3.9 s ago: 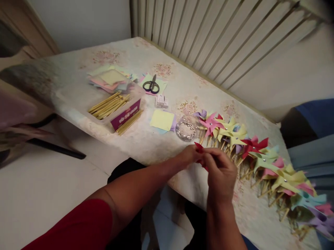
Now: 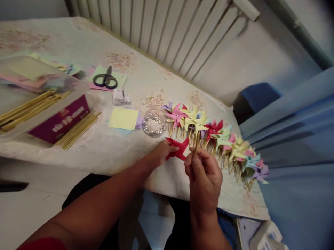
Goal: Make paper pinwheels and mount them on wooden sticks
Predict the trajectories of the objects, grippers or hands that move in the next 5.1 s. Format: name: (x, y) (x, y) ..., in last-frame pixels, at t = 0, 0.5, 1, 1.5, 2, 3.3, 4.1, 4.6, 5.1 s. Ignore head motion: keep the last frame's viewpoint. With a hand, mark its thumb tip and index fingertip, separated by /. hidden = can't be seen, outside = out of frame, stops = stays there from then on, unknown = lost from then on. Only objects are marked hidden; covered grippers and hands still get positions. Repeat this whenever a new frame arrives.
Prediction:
wooden stick: (196, 147) (202, 149) (201, 150) (200, 152) stops
right hand: (192, 156)/(190, 151) (202, 146)/(201, 144) (201, 147)/(202, 143) (201, 147)/(201, 143) (202, 145)/(201, 142) (202, 145)/(202, 149) stops

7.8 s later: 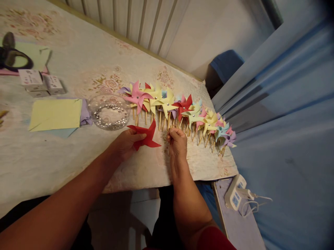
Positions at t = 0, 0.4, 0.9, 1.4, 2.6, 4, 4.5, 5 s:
red paper pinwheel: (145, 136) (145, 137) (145, 136) (146, 136) (145, 136) (104, 181) (105, 181) (105, 176)
wooden stick: (170, 137) (170, 137) (169, 137) (169, 137) (176, 136) (193, 218) (198, 247) outside
left hand: (149, 136)/(148, 133) (149, 136)/(147, 133) (149, 137)/(148, 134) (149, 136)/(147, 134) (148, 136)/(147, 133) (111, 180)/(108, 173) (112, 178)/(111, 172) (111, 174)/(111, 168)
right hand: (170, 130)/(171, 132) (171, 130)/(171, 133) (169, 130)/(170, 131) (168, 130)/(168, 134) (177, 127)/(178, 130) (199, 200)/(196, 193) (203, 225)/(199, 215) (211, 240)/(204, 225)

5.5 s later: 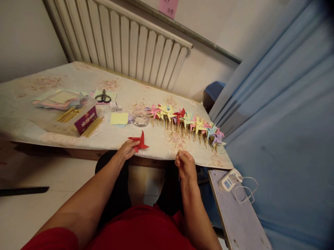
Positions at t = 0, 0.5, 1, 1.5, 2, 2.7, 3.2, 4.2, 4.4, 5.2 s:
red paper pinwheel: (139, 143) (139, 143) (139, 143) (139, 142) (139, 142) (140, 142) (140, 143) (155, 158) stops
wooden stick: (179, 165) (179, 164) (180, 164) (181, 165) (179, 164) (180, 165) (179, 165) (163, 160) (162, 161) (157, 160)
left hand: (142, 142)/(141, 140) (142, 142)/(141, 140) (142, 142)/(142, 139) (142, 142)/(141, 140) (142, 142)/(141, 140) (142, 142)/(141, 141) (142, 143)/(142, 141) (157, 157)/(153, 157) stops
right hand: (179, 152)/(180, 155) (180, 151)/(180, 155) (181, 151)/(181, 154) (181, 150)/(181, 152) (180, 151)/(181, 152) (180, 150)/(181, 154) (179, 153)/(180, 152) (161, 158)/(163, 156) (160, 158)/(162, 157) (156, 160)/(158, 159)

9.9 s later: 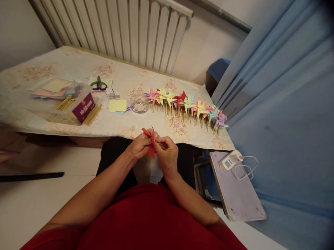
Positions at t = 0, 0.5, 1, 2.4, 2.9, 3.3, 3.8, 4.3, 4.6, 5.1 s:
red paper pinwheel: (152, 142) (152, 139) (153, 131) (155, 104) stops
wooden stick: hidden hidden (161, 148) (158, 116) stops
left hand: (156, 140)/(152, 139) (155, 137)/(150, 136) (155, 130)/(153, 128) (149, 105)/(150, 111) (153, 109)/(152, 112) (156, 110)/(156, 114) stops
right hand: (153, 141)/(155, 143) (155, 142)/(156, 143) (161, 150)/(161, 152) (157, 117)/(157, 120) stops

